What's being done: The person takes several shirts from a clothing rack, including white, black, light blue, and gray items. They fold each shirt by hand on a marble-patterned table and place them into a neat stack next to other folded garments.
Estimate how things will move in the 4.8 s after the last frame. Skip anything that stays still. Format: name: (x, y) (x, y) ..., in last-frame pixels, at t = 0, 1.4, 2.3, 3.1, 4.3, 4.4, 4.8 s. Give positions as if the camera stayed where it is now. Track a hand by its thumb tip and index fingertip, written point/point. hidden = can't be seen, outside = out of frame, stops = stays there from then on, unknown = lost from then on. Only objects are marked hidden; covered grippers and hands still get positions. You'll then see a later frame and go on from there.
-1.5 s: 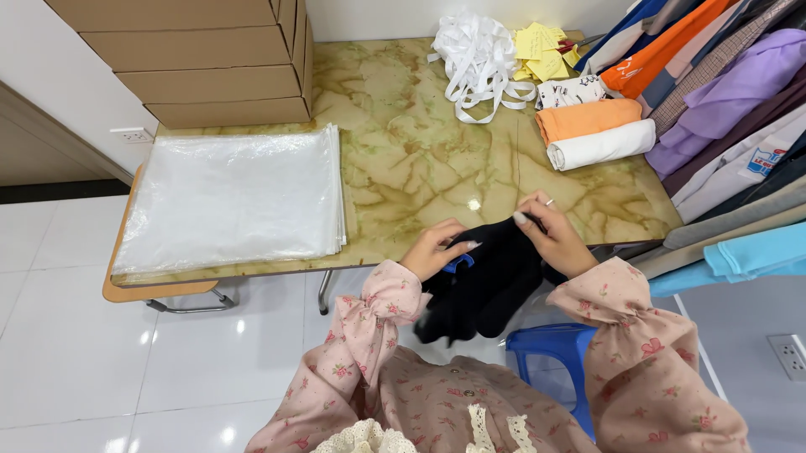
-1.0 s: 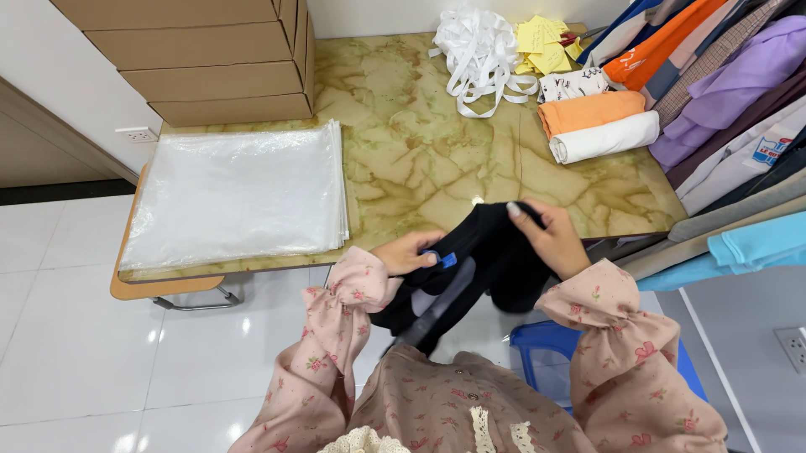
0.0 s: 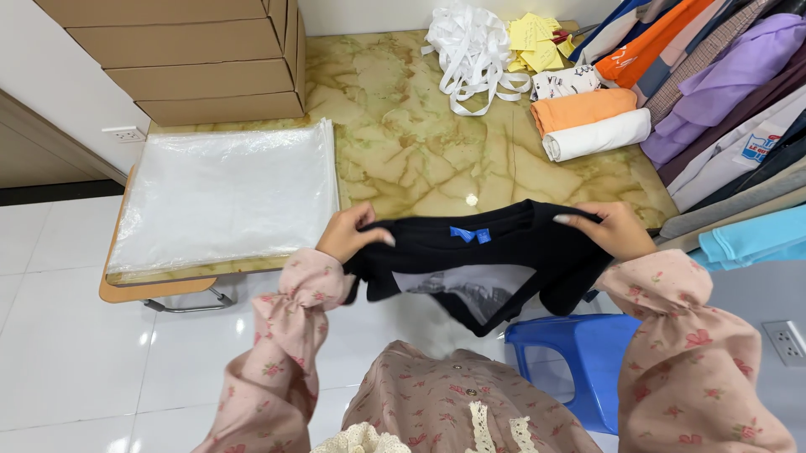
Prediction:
black T-shirt: (476, 258) (446, 247) (451, 258) (404, 253) (426, 245) (424, 242) (425, 233)
left hand: (392, 237)/(368, 225) (452, 210)/(455, 220) (458, 189)/(455, 187) (427, 202)/(418, 199) (425, 233)/(419, 206) (412, 224)/(402, 200) (371, 233)/(428, 260)
right hand: (560, 220)/(560, 214) (457, 212)/(453, 236) (479, 235)/(483, 198) (431, 247)/(449, 236) (472, 216)/(457, 215) (475, 219)/(461, 214) (484, 210)/(481, 212)

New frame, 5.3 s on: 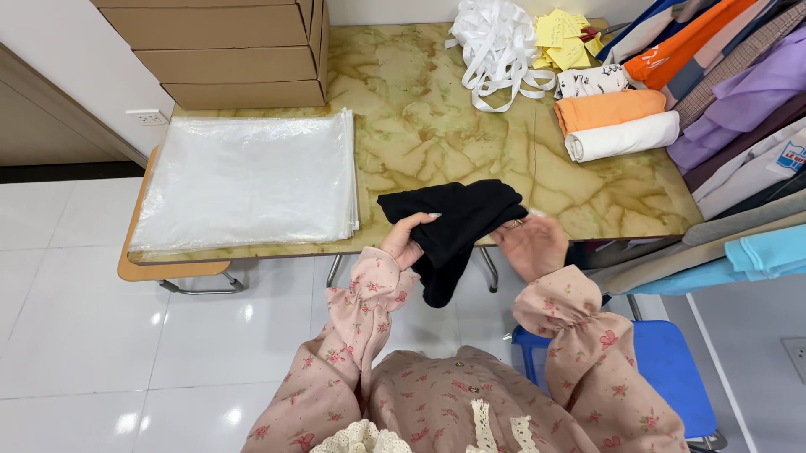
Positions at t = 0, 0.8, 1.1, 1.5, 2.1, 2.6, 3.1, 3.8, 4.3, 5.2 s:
black T-shirt: (451, 224) (442, 213) (443, 210) (467, 212) (467, 211) (467, 222) (460, 214) (456, 242) (457, 230) (463, 230)
left hand: (438, 218)/(432, 211) (405, 200)/(400, 191) (403, 193)/(400, 180) (324, 177)/(372, 145) (443, 202)/(455, 168) (471, 229)/(472, 171) (446, 192)/(454, 162) (433, 210)/(436, 179) (446, 200)/(435, 166) (443, 196)/(433, 172)
right hand: (537, 214)/(523, 216) (489, 198)/(499, 191) (488, 204)/(489, 185) (514, 191)/(518, 197) (523, 205)/(524, 205) (497, 201)/(484, 173) (479, 205)/(469, 158) (466, 203)/(460, 173) (465, 190)/(452, 169) (472, 193)/(463, 176)

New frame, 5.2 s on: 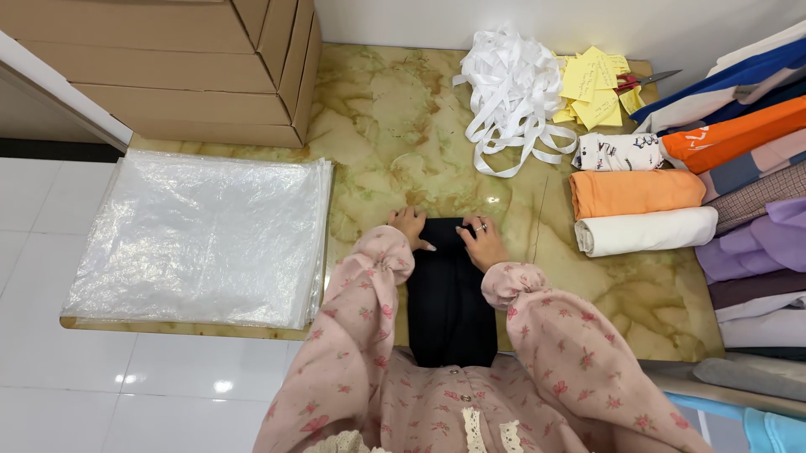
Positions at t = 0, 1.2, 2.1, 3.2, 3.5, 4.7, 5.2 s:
black T-shirt: (450, 289) (453, 258) (495, 263) (654, 272) (657, 275) (690, 256) (690, 256)
left hand: (433, 249)/(425, 218) (431, 249)/(432, 241) (467, 291)/(470, 254) (562, 257)/(561, 252) (567, 259)/(566, 256) (597, 253)/(596, 250) (804, 342)/outside
right hand: (466, 245)/(457, 229) (473, 259)/(481, 216) (492, 280)/(515, 258) (628, 257)/(691, 249) (627, 260)/(693, 260) (775, 404)/(773, 397) outside

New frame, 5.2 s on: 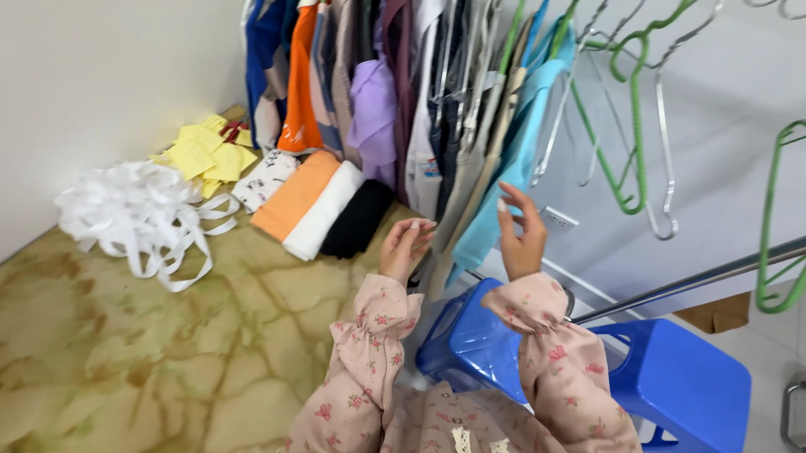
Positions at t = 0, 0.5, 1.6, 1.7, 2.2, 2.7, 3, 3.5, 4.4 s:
light blue polo shirt: (514, 170) (538, 138) (548, 179) (551, 183) (508, 272) (402, 343) (352, 401) outside (343, 407)
left hand: (418, 224)/(424, 220) (527, 181)/(527, 165) (552, 165)/(550, 150) (568, 162)/(565, 169) (471, 207)/(469, 213) (370, 309)/(379, 326) (337, 402)/(339, 430) outside/(269, 437) outside
right hand: (500, 204)/(504, 185) (540, 165)/(558, 144) (572, 203)/(580, 198) (575, 194)/(579, 179) (544, 223)/(531, 228) (407, 305)/(410, 299) (364, 381)/(374, 369) (320, 414)/(304, 416) (359, 390)/(346, 380)

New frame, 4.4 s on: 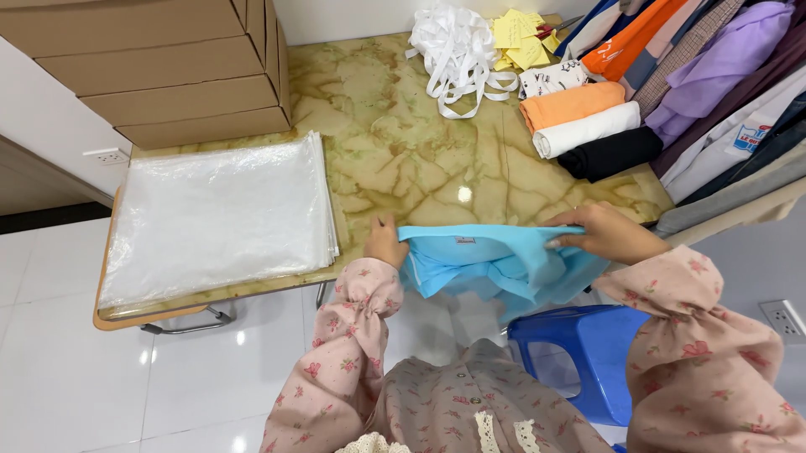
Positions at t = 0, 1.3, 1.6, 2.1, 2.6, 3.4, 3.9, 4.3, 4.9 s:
light blue polo shirt: (494, 262) (484, 269) (450, 245) (437, 258) (447, 254) (402, 257) (401, 244) (399, 246) (412, 242)
left hand: (402, 244)/(393, 225) (404, 283)/(385, 273) (391, 203)/(384, 205) (452, 221)/(452, 235) (435, 241)/(436, 204) (416, 215)/(401, 204) (414, 211)/(398, 201) (410, 206)/(394, 196) (350, 204)/(334, 197)
right hand: (549, 239)/(539, 228) (576, 243)/(571, 249) (505, 192)/(512, 195) (429, 251)/(433, 228) (458, 240)/(438, 228) (465, 242)/(489, 231) (432, 252)/(446, 248) (434, 262)/(441, 249) (486, 248)/(485, 201)

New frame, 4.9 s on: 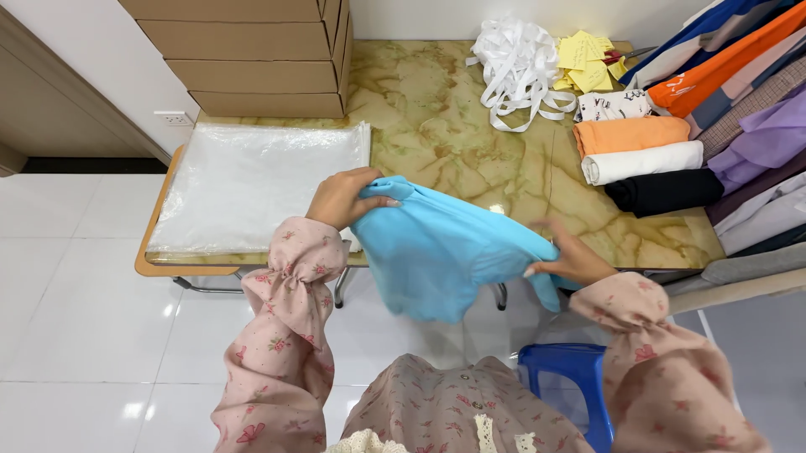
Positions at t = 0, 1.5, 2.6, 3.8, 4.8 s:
light blue polo shirt: (447, 249) (464, 237) (477, 228) (477, 220) (473, 211)
left hand: (395, 202)/(380, 192) (418, 245)/(458, 260) (443, 206)/(445, 188) (449, 172)/(443, 170) (435, 182)/(431, 176)
right hand: (521, 269)/(527, 222) (499, 233)/(500, 207) (512, 224)/(529, 203) (522, 182)/(514, 185) (504, 164)/(518, 173)

